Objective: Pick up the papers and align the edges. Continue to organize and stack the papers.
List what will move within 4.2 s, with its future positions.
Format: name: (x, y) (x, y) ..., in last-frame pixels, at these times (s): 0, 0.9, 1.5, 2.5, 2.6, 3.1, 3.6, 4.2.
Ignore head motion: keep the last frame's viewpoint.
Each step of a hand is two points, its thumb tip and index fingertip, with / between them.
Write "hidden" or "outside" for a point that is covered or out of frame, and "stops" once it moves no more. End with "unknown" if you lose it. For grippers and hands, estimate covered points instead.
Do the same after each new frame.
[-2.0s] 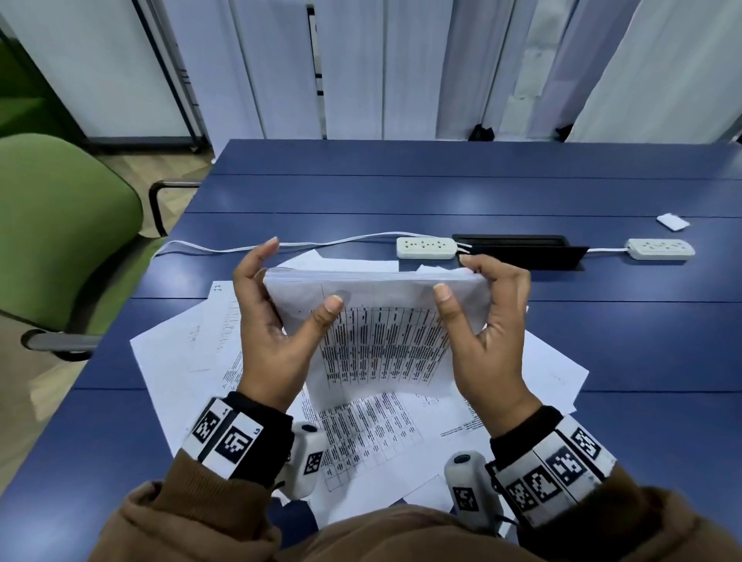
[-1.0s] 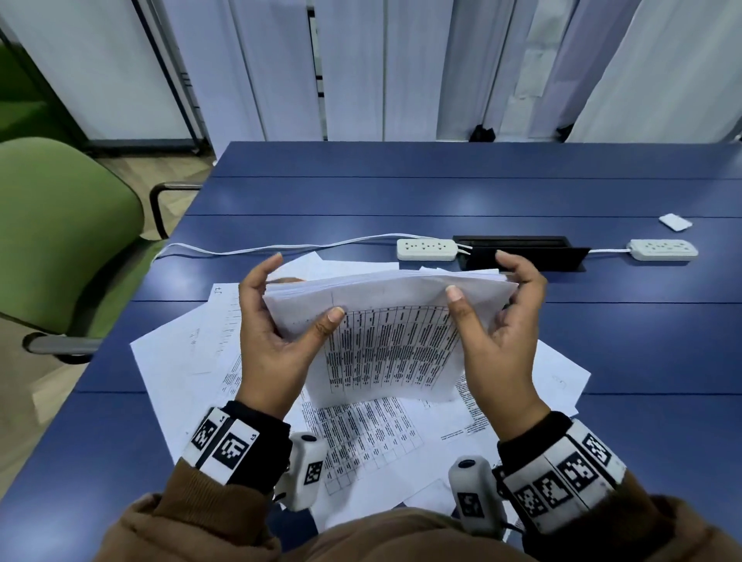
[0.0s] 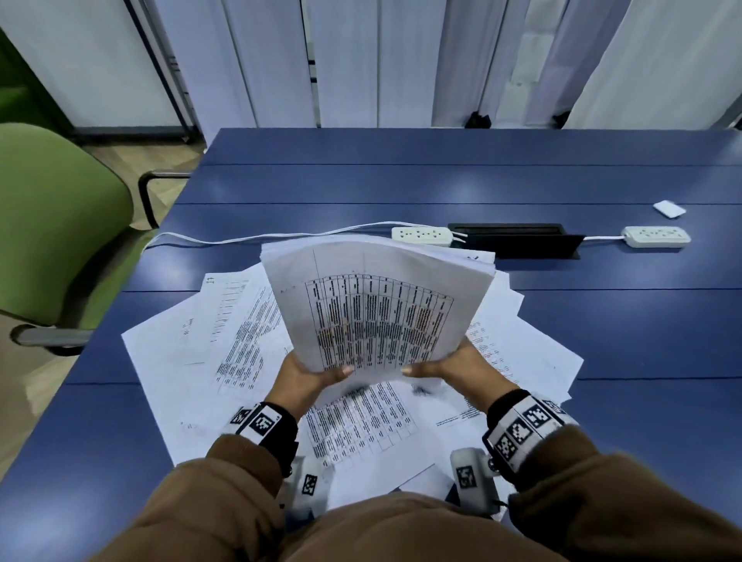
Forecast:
thick stack of printed papers: (376, 311) (268, 379) (270, 380) (366, 400) (370, 389) (371, 285) (380, 320) (385, 322)
small bunch of printed sheets: (362, 423) (355, 349) (341, 340) hidden hidden hidden hidden hidden
left hand: (355, 362)/(336, 368) (253, 418)/(229, 443) (248, 420)/(231, 438) (338, 427)/(323, 410) (337, 416)/(313, 399) (337, 330)/(320, 307) (356, 322)/(326, 289) (341, 359)/(342, 344)
right hand: (399, 374)/(411, 336) (389, 379)/(393, 376) (379, 360)/(383, 364) (400, 392)/(405, 371) (411, 384)/(411, 358) (432, 312)/(435, 284) (416, 274)/(490, 188) (435, 305)/(443, 283)

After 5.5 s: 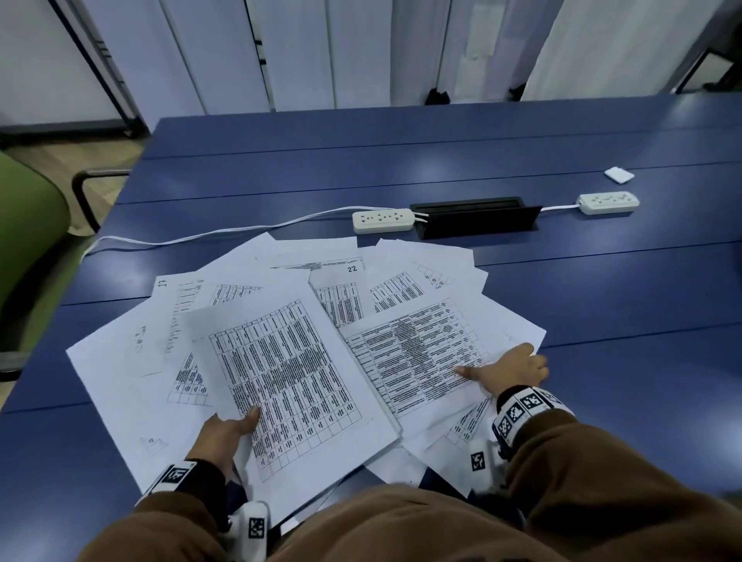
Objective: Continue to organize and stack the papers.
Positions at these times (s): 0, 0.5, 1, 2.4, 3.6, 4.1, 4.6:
thick stack of printed papers: (284, 380) (286, 383) (286, 382) (291, 387) (300, 466) (298, 467) (299, 476)
fanned bunch of printed sheets: (415, 353) (417, 355) (419, 357) (517, 234) (363, 379) (354, 377) (367, 382)
left hand: (265, 400)/(235, 422) (260, 407)/(245, 419) (261, 405)/(246, 416) (264, 409)/(250, 403) (264, 376)/(269, 394) (261, 376)/(259, 395) (274, 386)/(267, 397)
right hand: (454, 365)/(521, 359) (461, 365)/(543, 368) (465, 365)/(514, 360) (626, 224)/(644, 214) (443, 352)/(444, 344) (428, 341)/(456, 321) (444, 344)/(457, 339)

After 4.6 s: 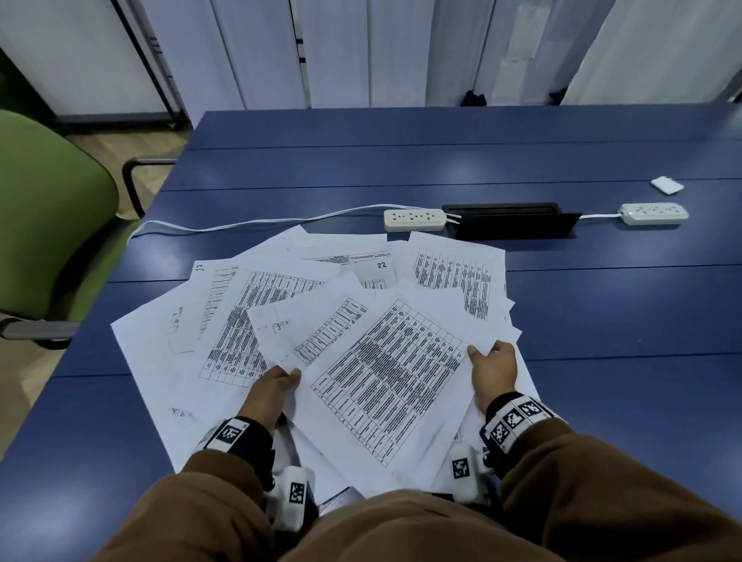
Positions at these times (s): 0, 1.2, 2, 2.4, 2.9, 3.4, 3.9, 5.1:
thick stack of printed papers: (319, 463) (356, 357) (371, 289) (374, 293) (379, 307) (356, 306) (334, 361) (352, 408)
loose bunch of printed sheets: (454, 280) (454, 280) (454, 280) (454, 280) (454, 280) (454, 280) (464, 300) (489, 204)
left hand: (300, 374)/(293, 384) (330, 362)/(294, 324) (347, 301)/(295, 253) (353, 315)/(311, 278) (333, 299)/(307, 284) (316, 340)/(314, 344) (300, 394)/(290, 396) (316, 403)/(297, 353)
right hand: (471, 347)/(484, 343) (394, 334)/(412, 319) (423, 254)/(483, 193) (432, 239)/(444, 197) (464, 267)/(459, 253) (447, 283)/(464, 277) (477, 324)/(498, 327) (533, 262)/(532, 246)

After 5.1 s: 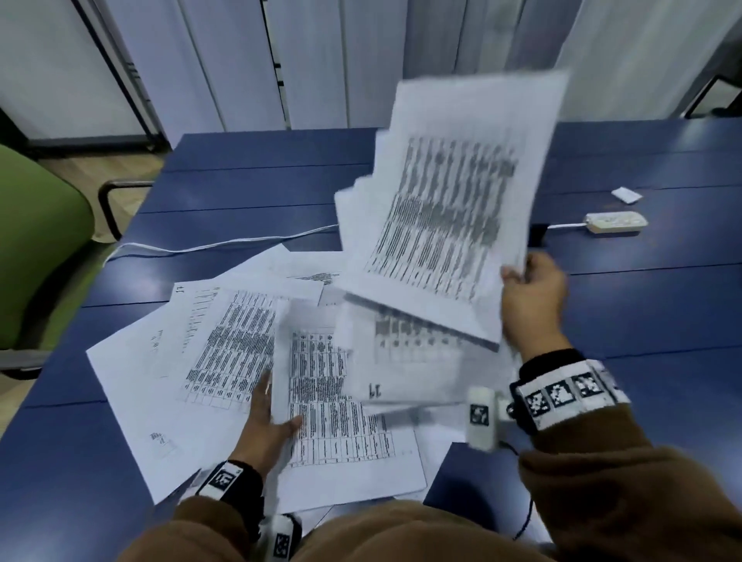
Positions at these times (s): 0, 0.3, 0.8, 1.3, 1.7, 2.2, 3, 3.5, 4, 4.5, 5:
thick stack of printed papers: (336, 423) (344, 414) (353, 335) (364, 287) (358, 301) (354, 315) (346, 309) (364, 313) (362, 310) (367, 308) (369, 307)
loose bunch of printed sheets: (443, 220) (364, 349) (384, 290) hidden hidden hidden hidden hidden hidden hidden hidden
left hand: (299, 420)/(279, 370) (300, 379)/(278, 360) (299, 367)/(297, 335) (322, 329)/(291, 289) (322, 302)/(282, 264) (321, 304)/(279, 265) (279, 247)/(279, 254) (305, 281)/(294, 267) (315, 302)/(296, 272) (334, 312)/(320, 284) (346, 326)/(327, 295)
right hand: (502, 271)/(501, 256) (425, 376)/(418, 358) (408, 333)/(425, 321) (407, 286)/(431, 247) (410, 255)/(490, 182) (405, 265)/(424, 228) (395, 281)/(403, 244) (453, 261)/(460, 237) (426, 272)/(439, 240) (415, 278)/(430, 241) (411, 281)/(484, 219)

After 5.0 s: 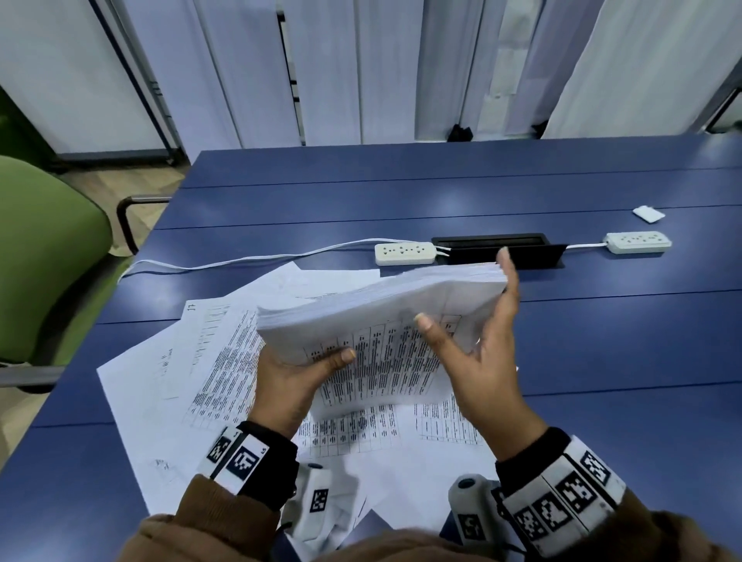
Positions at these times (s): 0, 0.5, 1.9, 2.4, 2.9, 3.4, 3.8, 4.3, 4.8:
thick stack of printed papers: (380, 342) (393, 323) (201, 420) (209, 419) (215, 417) (234, 451) (266, 420) (273, 411) (276, 411)
curled bunch of printed sheets: (232, 369) (232, 369) (235, 354) (252, 367) (265, 341) (228, 307) (233, 402) hidden hidden
left hand: (356, 363)/(337, 326) (344, 385)/(341, 379) (155, 467)/(165, 432) (160, 466)/(167, 438) (169, 466)/(173, 439) (221, 433)/(225, 423) (225, 420)/(218, 416) (231, 452)/(227, 422) (232, 452)/(230, 421)
right hand: (426, 317)/(503, 251) (426, 365)/(428, 346) (276, 394)/(331, 378) (319, 384)/(358, 375) (368, 358)/(367, 348) (364, 304)/(371, 286) (341, 370)/(366, 364) (394, 372)/(424, 369) (389, 344)/(407, 343)

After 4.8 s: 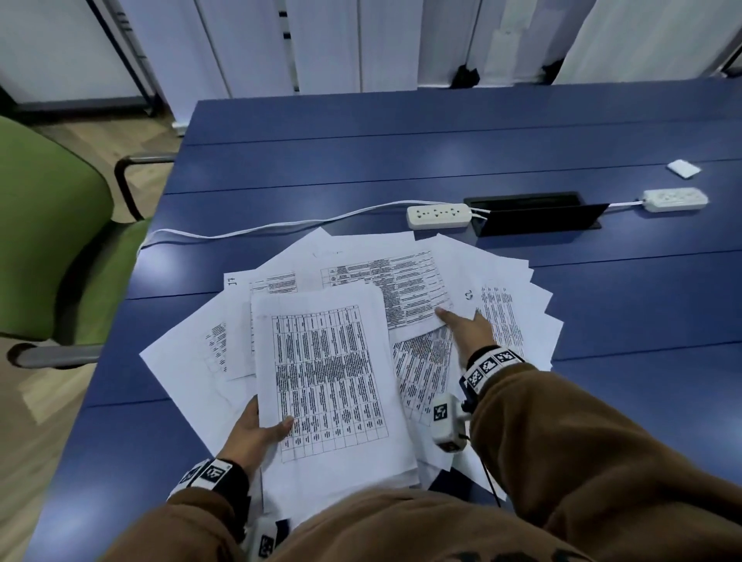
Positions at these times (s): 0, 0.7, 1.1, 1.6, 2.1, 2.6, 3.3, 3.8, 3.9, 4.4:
thick stack of printed papers: (328, 382) (327, 383) (333, 430) (329, 396) (332, 398) (311, 405) (307, 406) (317, 455) (319, 470) (328, 442)
printed sheet numbered 23: (400, 287) (415, 229) (339, 374) (327, 389) (329, 391) (308, 401) (305, 401) (310, 448) (308, 465) hidden
printed sheet numbered 17: (267, 285) (267, 285) (267, 285) (267, 285) (267, 285) (267, 285) (324, 257) (317, 347) (324, 361) (324, 418)
left hand: (292, 423)/(284, 394) (288, 421)/(282, 394) (259, 375)/(276, 367) (288, 407)/(288, 403) (296, 413)/(257, 381) (280, 427)/(259, 403) (273, 426)/(246, 386) (261, 415)/(248, 395) (256, 417)/(256, 396) (282, 424)/(263, 399)
right hand: (439, 314)/(453, 311) (497, 200)/(491, 185) (399, 302)/(406, 294) (397, 355)/(412, 335) (394, 362)/(392, 368) (381, 329)/(402, 329) (369, 256)/(382, 255) (389, 261)/(392, 256) (397, 278)/(395, 280) (366, 323)/(362, 304)

